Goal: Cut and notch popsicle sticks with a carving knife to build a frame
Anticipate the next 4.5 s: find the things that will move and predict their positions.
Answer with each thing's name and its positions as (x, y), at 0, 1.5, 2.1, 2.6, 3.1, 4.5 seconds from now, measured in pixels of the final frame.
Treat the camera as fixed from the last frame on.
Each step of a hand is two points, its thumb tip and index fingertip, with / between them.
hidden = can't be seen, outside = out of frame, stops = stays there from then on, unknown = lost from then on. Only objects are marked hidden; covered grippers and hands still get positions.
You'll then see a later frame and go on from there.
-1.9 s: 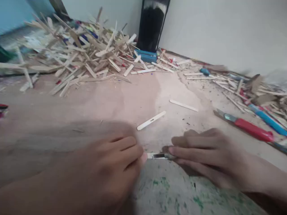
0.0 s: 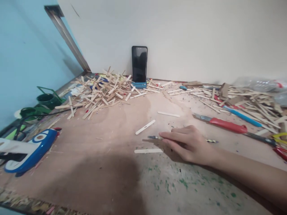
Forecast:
carving knife: (161, 138) (162, 137) (161, 136) (160, 134) (159, 134) (154, 152)
wooden popsicle stick: (149, 151) (149, 151) (149, 151) (150, 151) (149, 154) (148, 160)
right hand: (165, 140)/(158, 137) (164, 138)/(156, 136) (163, 137)/(156, 135) (167, 135)/(157, 134) (165, 135)/(156, 133) (162, 155)/(152, 158)

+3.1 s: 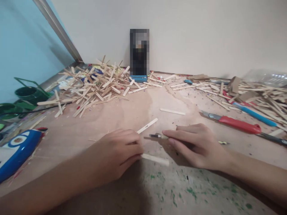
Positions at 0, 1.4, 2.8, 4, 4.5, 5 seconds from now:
carving knife: (164, 137) (159, 159) hidden hidden (159, 159) (166, 166)
wooden popsicle stick: (152, 158) (151, 165) (157, 169) (157, 167) (157, 167) (153, 173)
left hand: (140, 149)/(139, 160) (153, 182)/(150, 150) (156, 191)/(149, 156) (154, 186)/(149, 154) (155, 191)/(147, 154) (134, 155)/(141, 167)
right hand: (171, 138)/(161, 135) (169, 163)/(157, 165) unknown

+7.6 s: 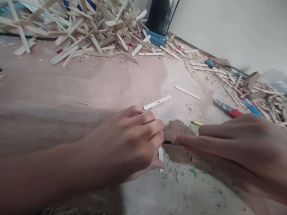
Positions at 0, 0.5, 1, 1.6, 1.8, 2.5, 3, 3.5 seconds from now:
carving knife: (178, 143) hidden hidden (177, 147) (177, 147) (177, 152) (175, 151) (174, 151)
left hand: (163, 163)/(160, 137) (162, 168)/(158, 138) (159, 167)/(153, 139) (158, 164)/(152, 140) (159, 165)/(153, 139) (160, 164)/(153, 139) stops

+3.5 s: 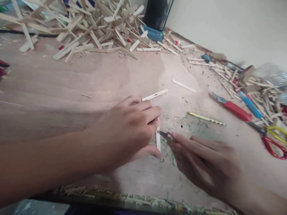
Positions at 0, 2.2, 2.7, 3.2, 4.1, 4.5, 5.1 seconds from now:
carving knife: (171, 138) (187, 113) hidden hidden (183, 121) (183, 121) (179, 123)
wooden popsicle stick: (158, 138) (173, 121) (173, 121) (173, 121) (170, 119) (172, 118) (169, 121)
right hand: (179, 147)/(171, 137) (193, 118)/(182, 115) unknown

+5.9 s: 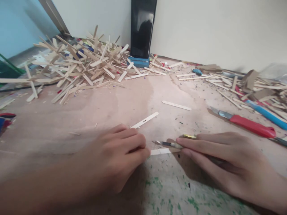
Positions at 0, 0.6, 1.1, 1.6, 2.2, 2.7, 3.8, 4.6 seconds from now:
carving knife: (178, 146) (231, 133) hidden (183, 131) (166, 143) (165, 144) (159, 160) (164, 157)
wooden popsicle stick: (161, 151) (161, 157) (152, 146) (153, 144) (151, 143) (152, 143) (154, 141) (154, 140)
left hand: (140, 149)/(147, 159) (143, 150)/(144, 162) (143, 144)/(138, 157) (141, 143)/(138, 152) (140, 145)/(139, 152) (140, 144)/(140, 151) (145, 144)/(142, 145) (146, 143)/(140, 145)
right hand: (188, 146)/(173, 144) (215, 130)/(216, 136) unknown

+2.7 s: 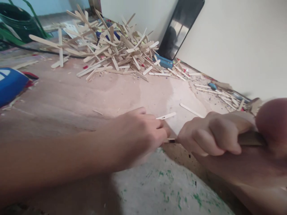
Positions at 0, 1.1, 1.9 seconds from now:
carving knife: (217, 140) (208, 152) (215, 150)
left hand: (156, 138)/(157, 145) (157, 140)/(154, 140) (158, 138)/(153, 140)

